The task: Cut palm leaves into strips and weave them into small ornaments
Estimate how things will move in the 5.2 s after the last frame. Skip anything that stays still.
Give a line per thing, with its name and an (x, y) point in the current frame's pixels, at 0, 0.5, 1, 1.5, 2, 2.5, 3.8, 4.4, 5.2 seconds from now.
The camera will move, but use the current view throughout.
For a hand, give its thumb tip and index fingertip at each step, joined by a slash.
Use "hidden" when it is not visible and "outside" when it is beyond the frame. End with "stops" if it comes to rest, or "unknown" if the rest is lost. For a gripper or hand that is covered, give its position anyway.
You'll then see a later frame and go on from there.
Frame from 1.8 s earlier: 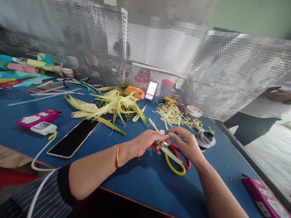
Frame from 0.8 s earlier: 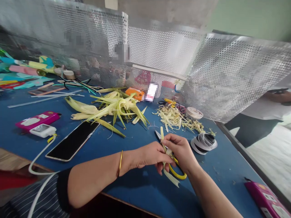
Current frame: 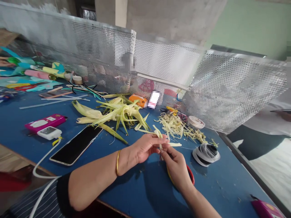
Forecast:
woven pale palm leaf strips: (161, 139) (159, 135) (161, 137) (161, 139) (162, 137) (162, 137) (166, 150) (167, 152) (168, 156)
left hand: (168, 140)/(168, 139) (166, 136)/(166, 136) (169, 138)/(168, 139) (168, 141)/(168, 140) (167, 138)/(168, 141) (167, 139)/(167, 140) (172, 151)/(170, 156) (176, 147)/(173, 156) (177, 159)/(174, 168)
right hand: (159, 149)/(159, 154) (158, 160)/(163, 170) (172, 146)/(172, 147) (164, 150)/(169, 160) (166, 150)/(170, 160) (165, 152)/(170, 162) (176, 141)/(177, 145) (177, 140)/(180, 154) (170, 143)/(170, 148)

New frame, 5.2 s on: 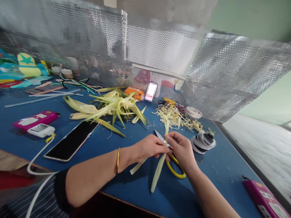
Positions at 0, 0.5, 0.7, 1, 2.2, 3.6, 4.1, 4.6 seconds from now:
woven pale palm leaf strips: (165, 147) (163, 132) (163, 132) (162, 133) (161, 133) (160, 132) (161, 135) (162, 137)
left hand: (174, 149)/(171, 157) (170, 134)/(169, 134) (169, 135)/(168, 134) (170, 135)/(168, 136) (164, 134)/(165, 134) (164, 132)/(163, 131) (164, 132)/(162, 136) (168, 134)/(165, 139)
right hand: (167, 134)/(167, 139) (158, 143)/(159, 147) (161, 143)/(161, 150) (162, 146)/(163, 153) (163, 145)/(172, 156) (168, 139)/(172, 149) (169, 136)/(169, 143) (169, 134)/(168, 138)

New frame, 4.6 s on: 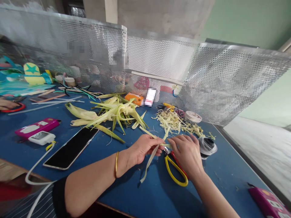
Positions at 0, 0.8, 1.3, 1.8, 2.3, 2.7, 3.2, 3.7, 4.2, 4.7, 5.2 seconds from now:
woven pale palm leaf strips: (162, 142) (166, 149) (161, 140) (156, 141) (147, 125) (153, 128) (160, 129) (155, 132) stops
left hand: (168, 139)/(165, 145) (171, 150)/(169, 153) (166, 142)/(165, 143) (161, 139)/(160, 140) (150, 124)/(150, 125) (151, 125)/(155, 127) (147, 120)/(148, 123) (160, 133)/(158, 136) (160, 133)/(159, 136) (161, 133)/(157, 137) (156, 128)/(154, 133)
right hand: (169, 139)/(168, 143) (168, 138)/(168, 144) (166, 138)/(161, 145) (159, 145)/(160, 152) (164, 134)/(162, 140) (159, 130)/(155, 129) (166, 131)/(162, 132) (162, 133)/(159, 132) (160, 134)/(159, 135) (159, 135)/(159, 135) (163, 132)/(161, 130)

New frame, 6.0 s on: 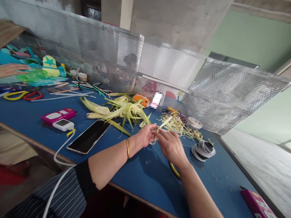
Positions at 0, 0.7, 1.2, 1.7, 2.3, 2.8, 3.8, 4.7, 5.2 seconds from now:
woven pale palm leaf strips: (158, 128) (158, 128) (160, 128) (166, 136) (169, 140) (164, 136) (170, 143) (159, 133) (154, 126)
left hand: (157, 124)/(160, 129) (163, 127)/(161, 129) (162, 127)/(162, 128) (168, 132)/(167, 135) (174, 145)/(168, 148) (170, 135)/(166, 139) (172, 149)/(167, 155) (162, 132)/(163, 137) (156, 124)/(159, 125)
right hand: (160, 138)/(155, 136) (160, 139)/(157, 134) (164, 135)/(165, 141) (176, 128)/(174, 132) (174, 129)/(171, 132) (170, 131)/(169, 134) (167, 133)/(167, 136) (164, 139)/(161, 138) (158, 139)/(157, 139)

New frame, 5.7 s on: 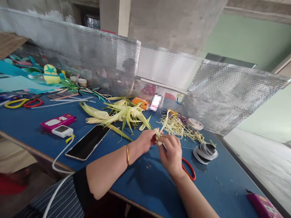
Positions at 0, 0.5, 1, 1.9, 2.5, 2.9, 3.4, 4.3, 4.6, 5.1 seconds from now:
woven pale palm leaf strips: (158, 134) (166, 138) (158, 131) (168, 140) (163, 133) (166, 136) (165, 134) (166, 136) stops
left hand: (162, 129)/(163, 133) (169, 139)/(171, 141) (162, 132)/(160, 132) (177, 146)/(171, 147) (164, 137)/(160, 133) (166, 138)/(163, 137) (165, 136)/(162, 135) (167, 137)/(164, 137) (167, 138)/(164, 137) (168, 138)/(167, 140)
right hand: (161, 142)/(157, 142) (172, 136)/(171, 141) (164, 138)/(162, 136) (172, 136)/(174, 143) (176, 139)/(173, 137) (177, 133)/(176, 138) (173, 138)/(177, 147) (172, 139)/(176, 147) (169, 138)/(169, 142) (170, 138)/(169, 139)

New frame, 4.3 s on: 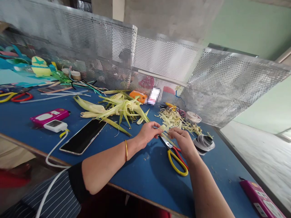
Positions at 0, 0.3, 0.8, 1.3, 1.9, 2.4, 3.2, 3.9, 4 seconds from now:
woven pale palm leaf strips: (163, 128) (163, 130) (163, 129) (163, 130) (164, 131) (168, 142) (169, 146) (166, 146) (164, 146)
left hand: (165, 130)/(161, 129) (164, 131)/(161, 130) (165, 131)/(164, 133) (169, 131)/(166, 132) (168, 134)/(166, 136) (167, 144)/(164, 148) (170, 151)/(168, 153) (169, 153)/(163, 153) (169, 153)/(163, 153)
right hand: (169, 132)/(173, 139) (166, 130)/(166, 135) (167, 131)/(166, 132) (168, 131)/(166, 129) (170, 128)/(165, 130) (166, 134)/(167, 138) (173, 124)/(171, 128) (163, 135)/(166, 140) (162, 134)/(165, 139)

